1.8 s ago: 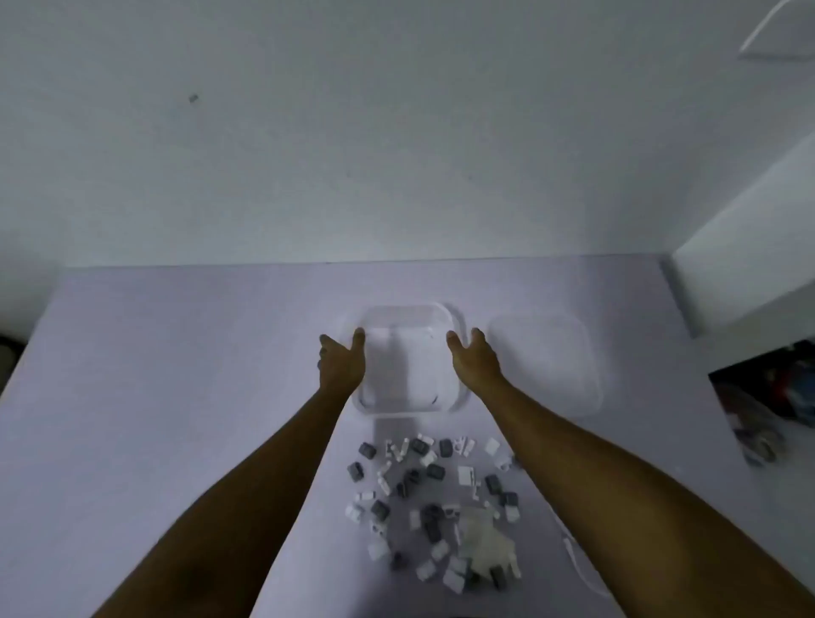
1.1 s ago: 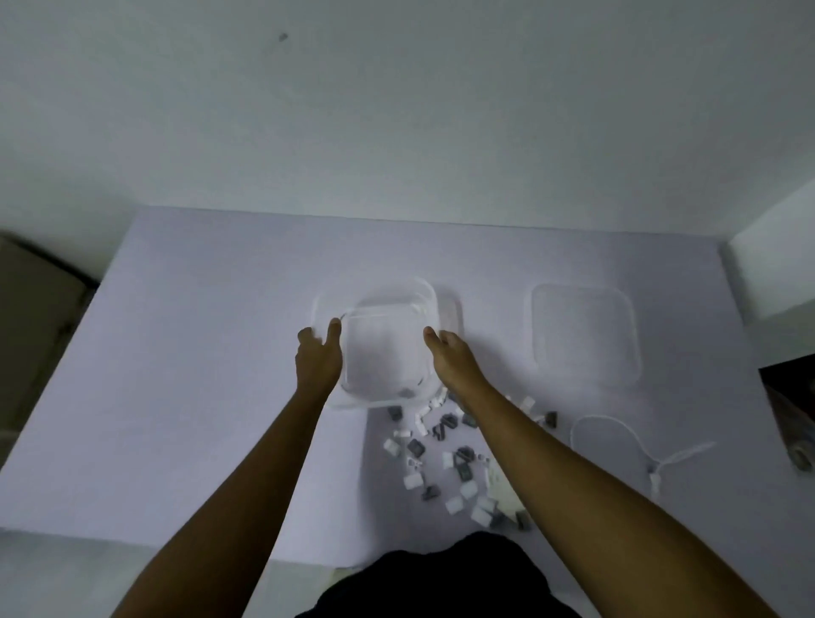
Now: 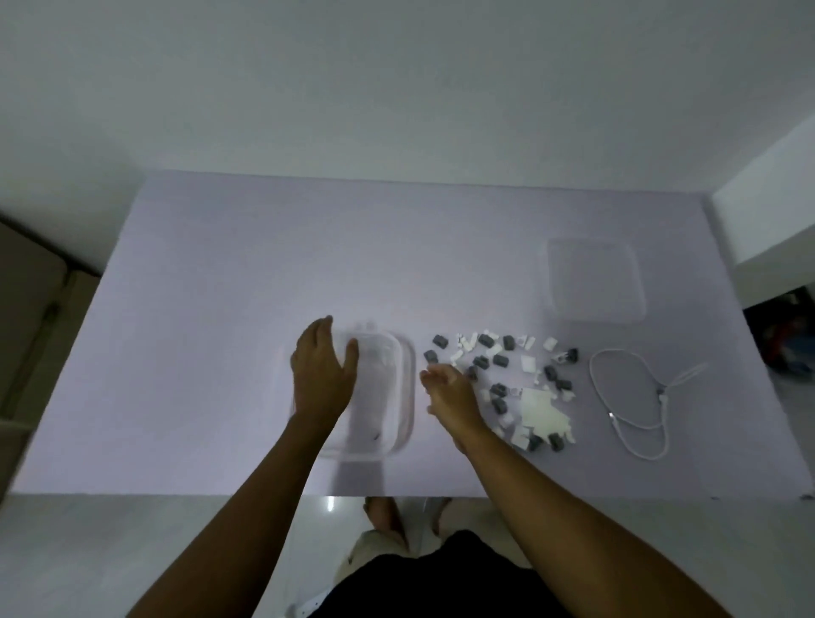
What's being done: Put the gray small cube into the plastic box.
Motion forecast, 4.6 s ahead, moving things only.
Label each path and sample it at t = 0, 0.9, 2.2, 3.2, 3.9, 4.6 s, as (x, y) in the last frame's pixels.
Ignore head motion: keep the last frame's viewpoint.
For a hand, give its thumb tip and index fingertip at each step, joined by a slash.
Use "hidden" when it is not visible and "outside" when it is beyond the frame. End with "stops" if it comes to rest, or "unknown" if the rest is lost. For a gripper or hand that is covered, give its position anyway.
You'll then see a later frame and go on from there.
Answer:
bunch of gray cubes: (441, 342) (441, 341) (445, 358) (456, 365) (474, 352) (476, 330)
bunch of gray cubes: (481, 362) (482, 363) (484, 374) (510, 350) (544, 361) (515, 339)
left hand: (351, 341)/(329, 321) (449, 355)/(448, 345) (455, 339)/(453, 352) (471, 366)/(459, 366) (488, 332)/(482, 344) (487, 329)/(476, 336)
right hand: (423, 374)/(422, 372) (491, 377)/(481, 359) (484, 379)/(479, 365) (504, 359)/(505, 344) (536, 334)/(541, 350) (507, 339)/(515, 340)

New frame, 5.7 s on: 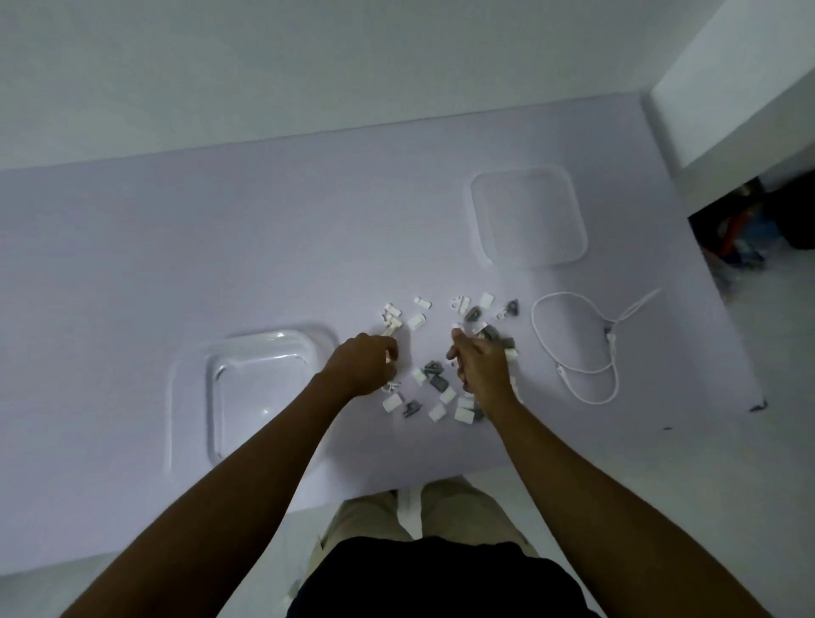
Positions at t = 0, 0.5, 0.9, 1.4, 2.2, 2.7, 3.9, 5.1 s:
bunch of gray cubes: (385, 356) (384, 367) (380, 367) (396, 393) (408, 407) (334, 387) (225, 444) (225, 444)
bunch of gray cubes: (461, 354) (434, 369) (478, 381) (519, 412) (503, 407) (457, 373) (250, 426) (250, 447)
left hand: (395, 363)/(393, 358) (392, 368)/(385, 371) (391, 356)/(391, 367) (407, 392)/(417, 395) (418, 406)/(406, 396) (346, 389)/(330, 390) (157, 403)/(172, 407) (170, 399)/(190, 402)
right hand: (452, 337)/(451, 358) (426, 370)/(435, 372) (479, 360)/(473, 367) (530, 377)/(522, 401) (501, 411)/(509, 409) (443, 363)/(442, 373) (226, 425)/(244, 433) (256, 447)/(245, 419)

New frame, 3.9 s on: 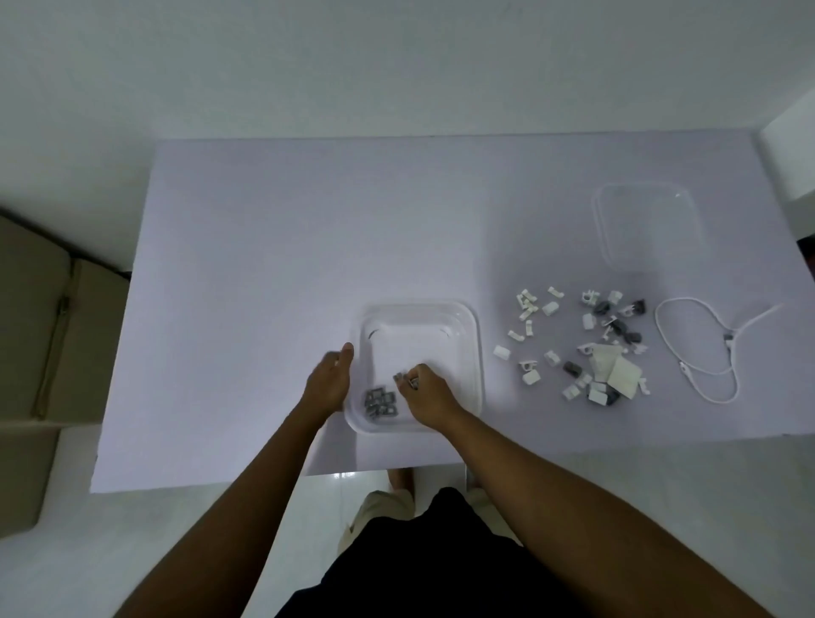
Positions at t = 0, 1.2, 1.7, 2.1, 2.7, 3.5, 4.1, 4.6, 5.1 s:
bunch of gray cubes: (409, 381) (405, 403) stops
bunch of gray cubes: (573, 370) (573, 370) (573, 370) (573, 370) (580, 352) (609, 308) (608, 308) (622, 312) (626, 323)
bunch of gray cubes: (610, 396) (610, 396) (610, 396) (615, 398) (654, 381) (654, 333) (679, 327) (656, 313) (656, 312)
left hand: (350, 344)/(345, 354) (364, 342)/(362, 352) (489, 325)/(485, 312) (581, 375)/(589, 368) (592, 349)/(591, 351) (629, 309)/(609, 306) (618, 299)/(604, 303) (631, 308)/(621, 320) (634, 334)/(615, 311)
right hand: (397, 375)/(408, 385) (419, 399)/(406, 374) (557, 372)/(553, 364) (621, 410)/(616, 390) (657, 379)/(652, 371) (659, 329)/(673, 336) (694, 314)/(701, 316) (663, 306)/(661, 305) (660, 310)/(663, 308)

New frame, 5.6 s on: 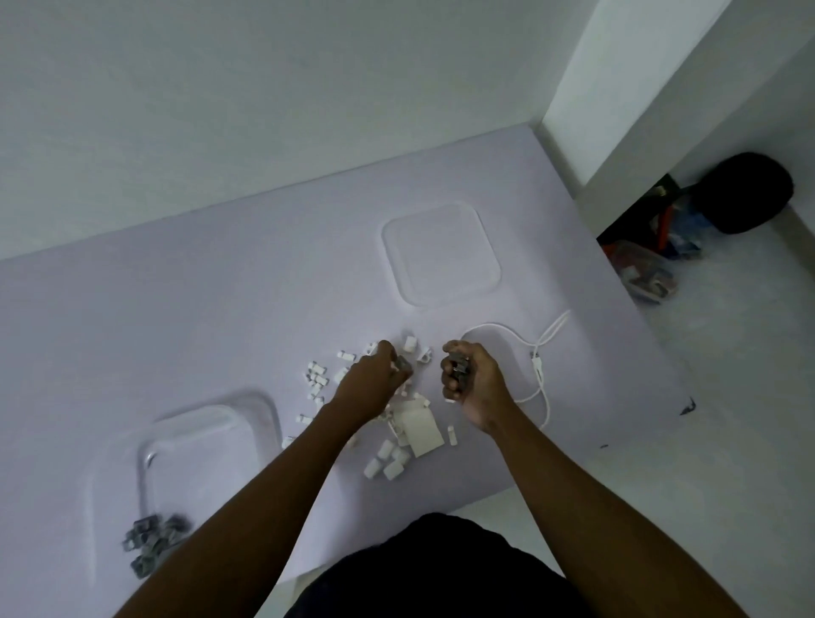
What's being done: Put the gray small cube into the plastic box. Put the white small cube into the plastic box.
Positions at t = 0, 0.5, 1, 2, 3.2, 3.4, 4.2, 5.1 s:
bunch of gray cubes: (399, 366) (194, 474) (162, 528) (137, 520) stops
bunch of gray cubes: (458, 370) (251, 425) (188, 458) (168, 541) (163, 525) (172, 520) stops
bunch of white cubes: hidden hidden (317, 466) (317, 466) (317, 466) (317, 466) (318, 453) (329, 448)
bunch of white cubes: hidden hidden (382, 467) (382, 467) (382, 467) (382, 467) (383, 463) (396, 449)
left hand: (410, 366)/(393, 364) (192, 482)/(173, 493) (148, 548)/(154, 538) (84, 514)/(109, 514) (88, 515)/(114, 515) (94, 513)/(105, 510) (315, 467)/(312, 437) (320, 442)/(331, 441)
right hand: (454, 349)/(446, 354) (239, 400)/(236, 424) (184, 455)/(188, 459) (192, 532)/(178, 499) (162, 550)/(177, 498) (164, 546)/(181, 502) (371, 484)/(373, 458) (385, 465)/(391, 440)

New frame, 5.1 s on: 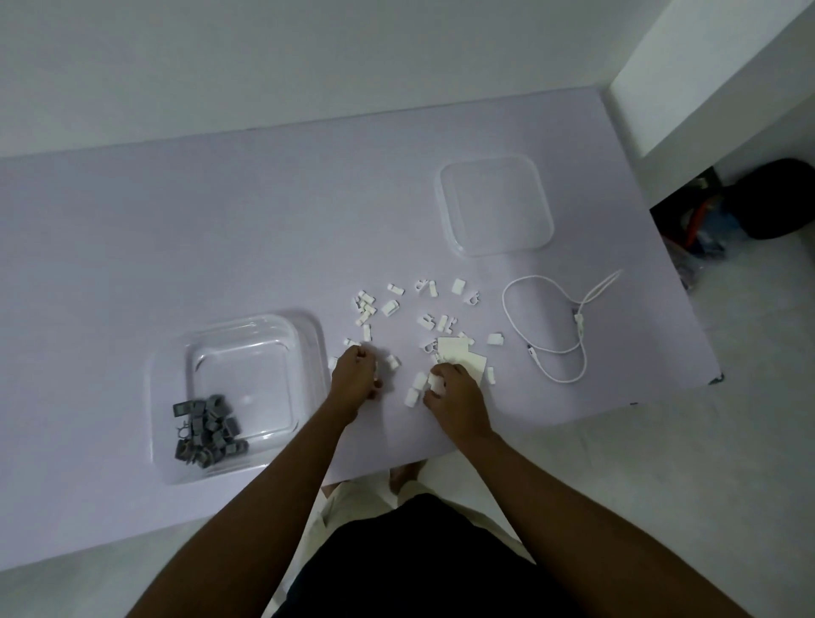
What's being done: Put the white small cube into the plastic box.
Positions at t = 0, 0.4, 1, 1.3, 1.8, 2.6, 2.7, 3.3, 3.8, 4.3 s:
bunch of white cubes: (373, 372) (386, 367) (392, 358) (389, 359) (393, 356) (333, 358) (332, 357) (362, 331) (390, 309) (401, 309)
bunch of white cubes: (437, 381) (457, 369) (442, 356) (441, 349) (447, 348) (426, 341) (429, 332) (421, 319) (437, 311) (466, 314)
left hand: (369, 363)/(381, 362) (387, 359)/(384, 375) (398, 354)/(385, 343) (398, 356)/(385, 351) (400, 352)/(392, 343) (342, 365)/(323, 349) (343, 361)/(329, 355) (361, 336)/(362, 344) (394, 309)/(388, 304) (405, 303)/(394, 304)
right hand: (427, 393)/(434, 371) (461, 364)/(451, 361) (428, 363)/(443, 356) (431, 349)/(445, 354) (438, 354)/(441, 346) (417, 344)/(425, 341) (418, 337)/(428, 331) (413, 328)/(420, 318) (431, 319)/(434, 310) (442, 315)/(459, 327)

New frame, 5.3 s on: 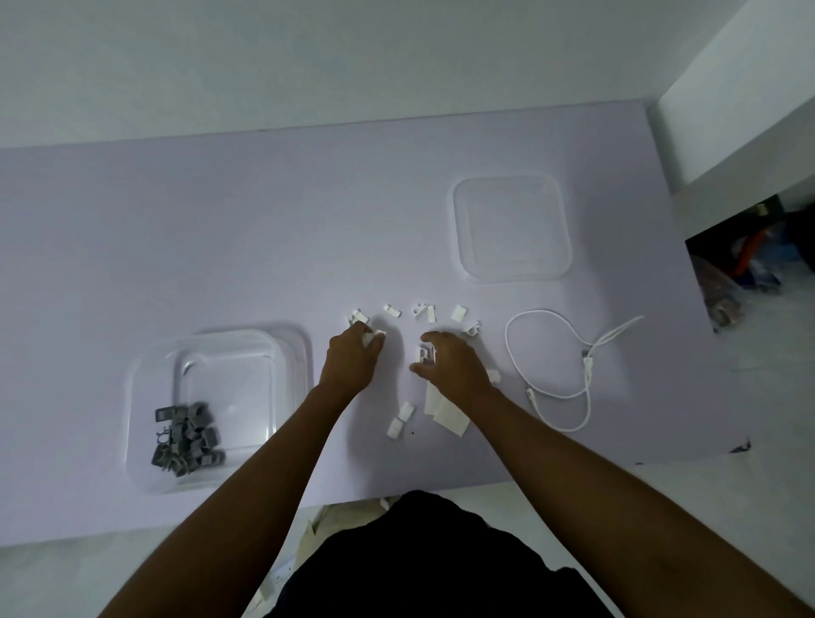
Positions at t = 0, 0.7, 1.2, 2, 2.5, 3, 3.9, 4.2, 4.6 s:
bunch of white cubes: (372, 338) (382, 330) (352, 338) (152, 468) (138, 506) outside stops
bunch of white cubes: (427, 354) (431, 357) (426, 350) (275, 398) (264, 411) (221, 419) (230, 432) (240, 439) (227, 445)
left hand: (379, 332)/(370, 342) (388, 333)/(394, 328) (371, 328)/(373, 340) (267, 428)/(263, 431) (251, 433)/(263, 439) (135, 406)/(108, 379) (132, 410)/(139, 404) (134, 407)/(140, 401) (143, 389)/(113, 369)
right hand: (412, 367)/(424, 343) (419, 367)/(430, 349) (411, 344)/(414, 339) (268, 365)/(255, 390) (255, 384)/(240, 396) (206, 424)/(210, 430) (225, 438)/(228, 421) (236, 441)/(235, 428) (221, 414)/(219, 403)

